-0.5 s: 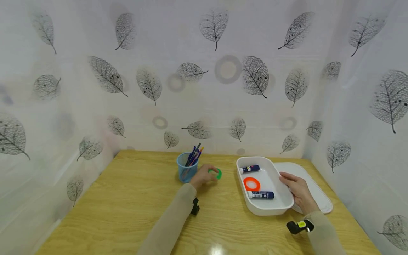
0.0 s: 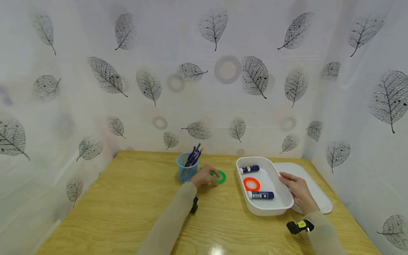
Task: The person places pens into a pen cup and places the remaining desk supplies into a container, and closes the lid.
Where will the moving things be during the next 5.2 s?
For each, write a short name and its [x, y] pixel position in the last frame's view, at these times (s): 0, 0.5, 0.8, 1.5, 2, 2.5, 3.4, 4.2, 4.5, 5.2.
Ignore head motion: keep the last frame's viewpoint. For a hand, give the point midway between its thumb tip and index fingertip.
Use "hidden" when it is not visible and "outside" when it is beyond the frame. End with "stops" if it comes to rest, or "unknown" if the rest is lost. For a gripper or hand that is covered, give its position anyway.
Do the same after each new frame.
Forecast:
green tape roll: [219, 177] [220, 177] [220, 177] [221, 177] [225, 171] [232, 170] [248, 172] [251, 171] [253, 172] [252, 181]
left hand: [218, 182] [218, 183] [219, 183] [222, 183] [225, 177] [232, 177] [249, 179] [253, 179] stops

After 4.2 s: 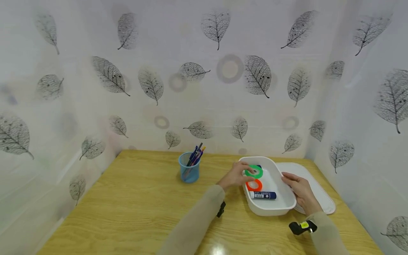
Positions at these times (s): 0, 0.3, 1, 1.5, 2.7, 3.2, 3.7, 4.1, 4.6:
green tape roll: [254, 171] [255, 172] [254, 181] stops
left hand: [255, 179] [256, 178] [255, 176] [252, 176] [249, 187] stops
right hand: [282, 176] [282, 175] [282, 176] [284, 175] [307, 179] [319, 187] [325, 195] [329, 197] [330, 198]

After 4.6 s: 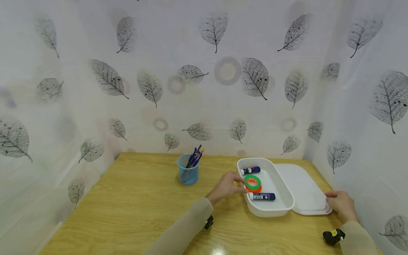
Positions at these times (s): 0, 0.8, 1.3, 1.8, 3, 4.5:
white plastic container lid: [302, 188] [303, 184] [300, 177] [296, 173] [295, 166] [271, 168]
left hand: [247, 188] [247, 189] [247, 188] [248, 188] [247, 188] [244, 181]
right hand: [329, 198] [325, 183] [323, 177] [317, 172] [313, 166] [276, 182]

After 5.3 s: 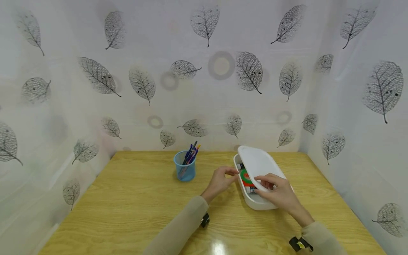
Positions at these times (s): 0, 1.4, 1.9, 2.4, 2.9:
right hand: [255, 186] [248, 197] [254, 188] [262, 176] [264, 173]

